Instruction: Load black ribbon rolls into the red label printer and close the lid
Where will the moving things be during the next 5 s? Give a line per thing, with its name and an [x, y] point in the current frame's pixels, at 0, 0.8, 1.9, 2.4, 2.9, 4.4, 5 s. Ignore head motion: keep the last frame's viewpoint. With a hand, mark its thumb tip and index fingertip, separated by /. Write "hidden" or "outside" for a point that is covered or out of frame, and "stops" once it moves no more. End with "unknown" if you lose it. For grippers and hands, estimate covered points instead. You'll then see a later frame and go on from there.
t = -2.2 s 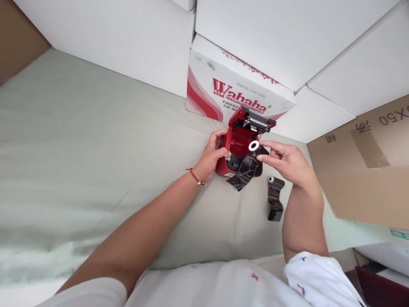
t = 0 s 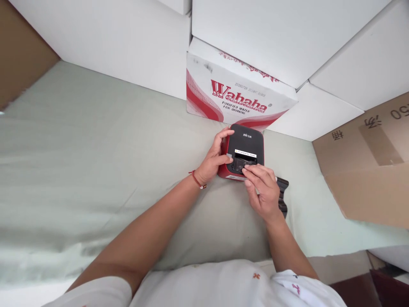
black ribbon roll: [282, 189] [282, 189] [282, 189] [278, 188] [285, 190] [240, 152] [245, 168]
black ribbon roll: [242, 165] [238, 157] [267, 178] [250, 192] stops
left hand: [232, 160]/[233, 134] [231, 158]/[224, 126] [231, 153]/[227, 136] [230, 153]/[226, 136] [230, 153]/[226, 136] [242, 168]/[232, 128] [240, 166]/[236, 153]
right hand: [247, 180]/[240, 171] [245, 173]/[240, 176] [273, 175]/[272, 171] [282, 179]/[276, 176] [286, 188]/[282, 182] [267, 129]/[259, 121] [259, 158]/[249, 152]

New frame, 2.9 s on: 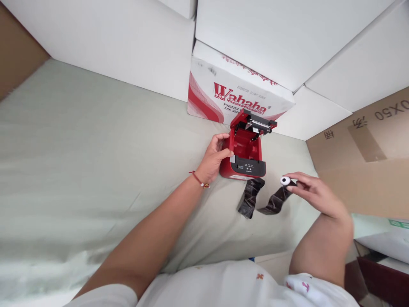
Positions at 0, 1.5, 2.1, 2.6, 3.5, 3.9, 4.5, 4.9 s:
black ribbon roll: [285, 187] [243, 152] [248, 168] [245, 166] [242, 152] [241, 153] [286, 178] [274, 203]
left hand: [232, 153]/[227, 137] [244, 168]/[233, 129] [241, 166]/[237, 153] [238, 158]/[235, 137] [232, 159]/[228, 134] [231, 155]/[228, 135] [226, 151]/[226, 136] [224, 151]/[224, 138]
right hand: [285, 185]/[280, 179] [268, 130]/[259, 122] [260, 157]/[249, 152] [250, 172]/[242, 165] [257, 146]/[250, 151] [242, 150]/[240, 147] [289, 176]/[289, 176] [260, 183]/[256, 177]

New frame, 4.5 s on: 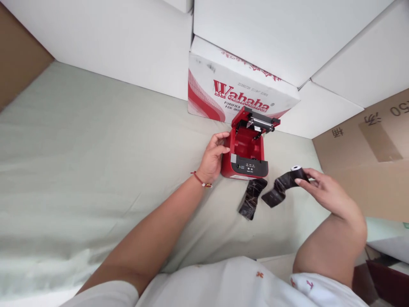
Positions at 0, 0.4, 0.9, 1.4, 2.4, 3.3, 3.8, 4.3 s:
black ribbon roll: [291, 180] [278, 205] stops
black ribbon roll: [255, 190] [256, 188] [273, 162] [247, 147] [253, 151] [256, 163] [257, 166] [257, 169]
left hand: [227, 151]/[227, 136] [226, 151]/[225, 138] [226, 150]/[225, 139] [241, 152]/[231, 133] [246, 180]/[258, 174] [240, 182]/[258, 173] [232, 174]/[239, 159] [227, 164]/[228, 147]
right hand: [294, 177]/[294, 177] [263, 184]/[259, 178] [275, 164]/[273, 153] [249, 146]/[244, 136] [269, 117]/[262, 108] [257, 155]/[248, 164] unknown

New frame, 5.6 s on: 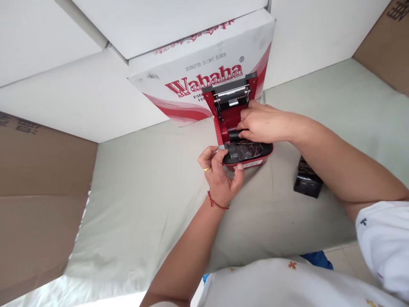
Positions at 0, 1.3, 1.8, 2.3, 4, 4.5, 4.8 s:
black ribbon roll: [309, 175] [309, 175] [299, 159] [291, 146] [240, 145] [241, 149] [241, 149]
black ribbon roll: [239, 138] [291, 120] [290, 155] stops
left hand: [238, 164]/[228, 151] [239, 165]/[229, 151] [239, 163]/[228, 150] [239, 163]/[230, 150] [240, 167]/[252, 156] [216, 158]/[219, 135] [218, 151]/[208, 136]
right hand: [238, 133]/[239, 136] [282, 108]/[271, 107] unknown

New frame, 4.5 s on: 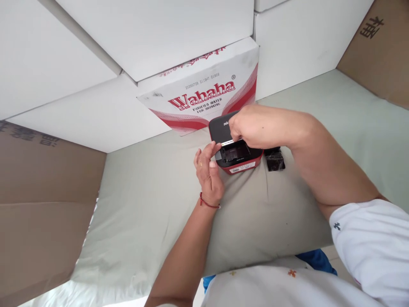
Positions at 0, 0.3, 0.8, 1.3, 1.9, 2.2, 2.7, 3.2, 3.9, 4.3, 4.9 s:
black ribbon roll: [235, 154] [235, 154] [235, 156] [232, 138] [231, 139] [231, 137] [296, 117] [319, 123] stops
black ribbon roll: [274, 157] [274, 157] [274, 157] [274, 157] [274, 157] [274, 157] [274, 157] [275, 151] [241, 149] [232, 149] [234, 148]
left hand: [212, 163]/[215, 143] [215, 157]/[206, 144] [213, 154]/[200, 140] [234, 168]/[218, 150] [241, 166]/[225, 150] [241, 166]/[224, 150] [238, 165]/[224, 151] [238, 164]/[225, 151] [238, 168]/[220, 149] [235, 170]/[235, 161] [236, 169]/[238, 162]
right hand: [250, 135]/[244, 146] [252, 141]/[248, 153] [248, 149]/[255, 158] [237, 131]/[231, 134] [241, 135]/[235, 137] [242, 137]/[238, 137] [295, 107]/[288, 106] [268, 145]/[262, 142] [230, 139]/[230, 148] [232, 149]/[225, 142] [237, 133]/[236, 137]

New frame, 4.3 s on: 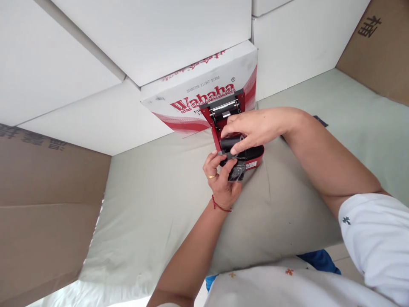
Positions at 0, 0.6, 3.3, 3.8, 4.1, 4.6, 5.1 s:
black ribbon roll: [233, 148] [236, 148] hidden hidden hidden [237, 156] [222, 142]
left hand: [237, 170]/[237, 161] [237, 169]/[240, 162] [218, 155]/[204, 142] [219, 153]/[205, 146] [219, 152]/[206, 146] [219, 152]/[209, 148] [219, 154]/[217, 152]
right hand: [233, 149]/[226, 142] [238, 133]/[237, 137] unknown

